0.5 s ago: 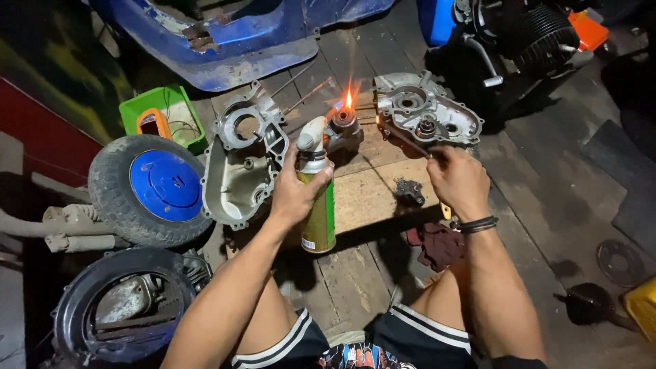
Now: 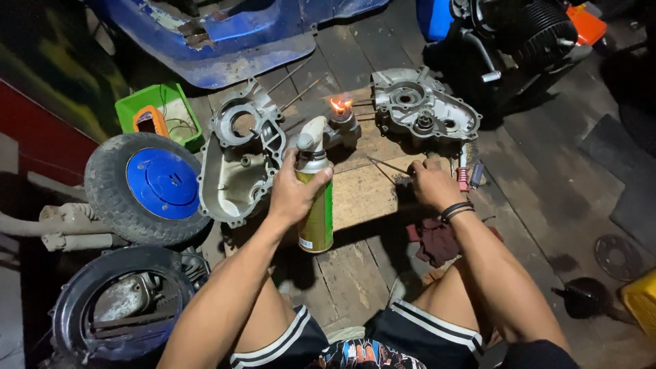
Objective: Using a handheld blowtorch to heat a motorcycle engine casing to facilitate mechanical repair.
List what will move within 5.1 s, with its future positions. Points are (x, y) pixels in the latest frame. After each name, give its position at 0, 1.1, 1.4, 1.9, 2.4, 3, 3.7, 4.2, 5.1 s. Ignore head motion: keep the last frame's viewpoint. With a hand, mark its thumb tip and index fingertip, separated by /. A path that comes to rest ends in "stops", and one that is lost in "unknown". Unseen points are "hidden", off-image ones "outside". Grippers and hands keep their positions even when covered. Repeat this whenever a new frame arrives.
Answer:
thin metal screwdriver: (396, 168) (406, 162) (411, 152) (405, 148) (407, 149) (407, 150) (407, 152) (396, 157) (378, 173)
right hand: (416, 186)/(417, 169) (430, 172)/(430, 166) (433, 164)/(433, 158) (430, 164)/(428, 158) (429, 165)/(428, 160) (431, 165)/(432, 158) (431, 165)/(431, 159) (417, 171)/(419, 163) (393, 199)/(392, 181)

